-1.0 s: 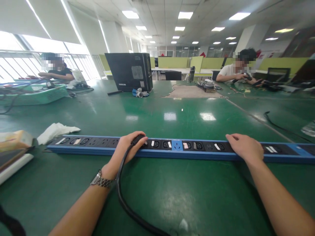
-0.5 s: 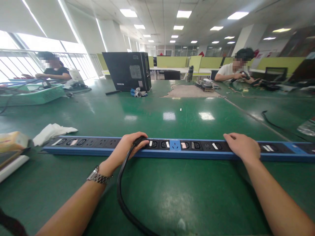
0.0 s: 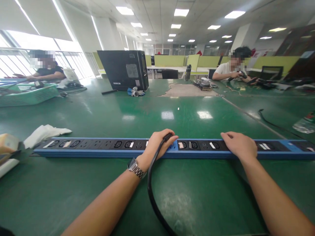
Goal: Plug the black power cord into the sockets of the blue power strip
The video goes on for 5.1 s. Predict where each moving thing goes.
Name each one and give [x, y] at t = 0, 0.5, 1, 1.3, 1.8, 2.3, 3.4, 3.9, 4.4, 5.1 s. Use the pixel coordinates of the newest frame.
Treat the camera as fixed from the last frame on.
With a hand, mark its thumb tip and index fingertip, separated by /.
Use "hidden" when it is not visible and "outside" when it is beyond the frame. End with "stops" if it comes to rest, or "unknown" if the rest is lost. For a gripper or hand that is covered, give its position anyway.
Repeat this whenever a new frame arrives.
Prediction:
black power cord: [149, 178] [170, 180] [200, 180] [213, 184] [219, 184] [221, 182] [116, 181] [161, 180] [198, 179] [227, 183]
left hand: [179, 137]/[177, 138] [179, 146]/[179, 140] [212, 141]/[205, 141] [214, 143]/[205, 141] [212, 146]/[205, 143] [211, 147]/[208, 144] [144, 137]/[144, 132] [177, 144]/[175, 140] [213, 142]/[207, 139] [211, 146]/[211, 143]

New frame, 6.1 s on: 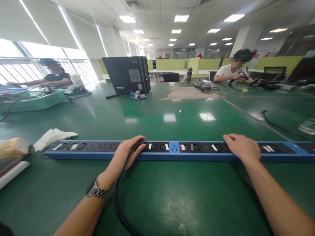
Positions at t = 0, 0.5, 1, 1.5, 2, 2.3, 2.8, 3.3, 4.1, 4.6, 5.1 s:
black power cord: [117, 182] [119, 179] [159, 182] [188, 180] [219, 188] [202, 180] [112, 183] [116, 183] [167, 186] [192, 182] [226, 189]
left hand: [144, 145]/[144, 139] [146, 139]/[145, 133] [178, 146]/[175, 142] [206, 142]/[200, 141] [213, 148]/[207, 145] [213, 135]/[208, 132] [138, 142]/[137, 141] [143, 139]/[141, 135] [180, 147]/[177, 142] [214, 142]/[206, 143] [212, 148]/[209, 145]

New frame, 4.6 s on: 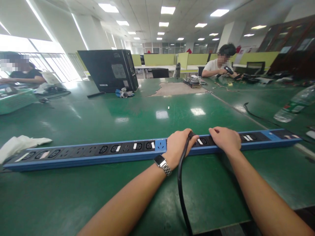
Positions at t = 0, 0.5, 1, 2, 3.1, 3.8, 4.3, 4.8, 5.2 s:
black power cord: [180, 178] [211, 182] [210, 181] [127, 193] [174, 187] [219, 180] [215, 183] [217, 174] [124, 188]
left hand: [199, 137]/[193, 139] [198, 143]/[196, 140] [154, 155]/[147, 136] [135, 161]/[127, 148] [135, 160]/[130, 142] [134, 159]/[130, 141] [134, 159]/[130, 140] [136, 159]/[131, 137] [121, 143]/[122, 133]
right hand: [211, 129]/[212, 133] [210, 129]/[211, 134] [188, 136]/[190, 138] [125, 143]/[129, 144] [160, 137]/[162, 140] [192, 132]/[198, 137] [192, 133]/[195, 138] [186, 121]/[190, 125] [133, 142]/[136, 132]

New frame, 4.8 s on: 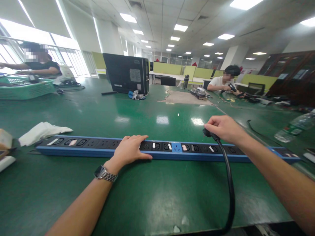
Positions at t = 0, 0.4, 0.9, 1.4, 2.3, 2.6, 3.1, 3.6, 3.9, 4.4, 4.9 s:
black power cord: [230, 177] [148, 181] [133, 186] [165, 182] [200, 182] [222, 186] [220, 183] [213, 167] [158, 186] [147, 182] [201, 175]
left hand: [152, 158]/[148, 137] [146, 140]/[146, 132] [148, 149]/[147, 142] [177, 145]/[174, 141] [206, 145]/[203, 142] [208, 148]/[206, 144] [167, 160]/[162, 140] [146, 160]/[144, 142] [146, 161]/[144, 142] [150, 155]/[143, 143] [150, 157]/[142, 142]
right hand: [202, 128]/[205, 133] [162, 140]/[161, 132] [216, 143]/[216, 144] [216, 143]/[214, 145] [215, 142]/[213, 145] [216, 143]/[212, 145] [204, 145]/[204, 146] [186, 133]/[187, 133] [148, 140]/[149, 143] [150, 131]/[151, 132] [185, 136]/[185, 138]

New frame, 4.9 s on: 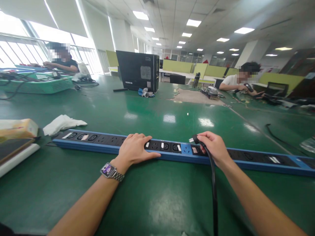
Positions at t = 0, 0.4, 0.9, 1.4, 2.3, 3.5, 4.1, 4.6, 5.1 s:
black power cord: [214, 180] [206, 180] [208, 180] [197, 181] [233, 186] [147, 183] [194, 174] [187, 182] [230, 177]
left hand: [159, 155]/[151, 139] [155, 151]/[147, 136] [155, 152]/[147, 138] [156, 149]/[148, 137] [155, 150]/[148, 136] [151, 148]/[146, 141] [154, 153]/[147, 137] stops
right hand: [196, 137]/[197, 139] [194, 136]/[193, 137] [195, 138]/[194, 140] [185, 139]/[184, 141] [211, 140]/[211, 143] [149, 134]/[151, 134] [182, 138]/[182, 140] [181, 139]/[181, 141] [206, 133]/[206, 136]

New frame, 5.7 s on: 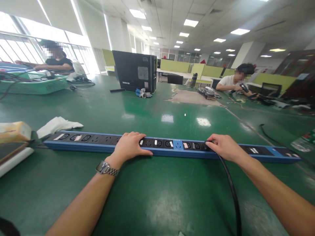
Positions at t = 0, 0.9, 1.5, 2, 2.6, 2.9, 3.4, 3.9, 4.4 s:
black power cord: [231, 184] [155, 182] [190, 177] [192, 181] [233, 181] [238, 185] [166, 185] [148, 188] [206, 183]
left hand: [153, 154]/[146, 138] [153, 153]/[146, 141] [153, 154]/[146, 138] [153, 153]/[147, 137] [153, 154]/[146, 137] [153, 153]/[147, 137] [153, 154]/[147, 139] [149, 147]/[145, 142] [153, 154]/[147, 138]
right hand: [207, 142]/[208, 144] [152, 136]/[152, 137] [174, 133]/[175, 136] [183, 136]/[183, 139] [208, 141]/[208, 144] [210, 140]/[210, 143] [153, 136]/[153, 138] [147, 138]/[148, 137] [184, 137]/[184, 140]

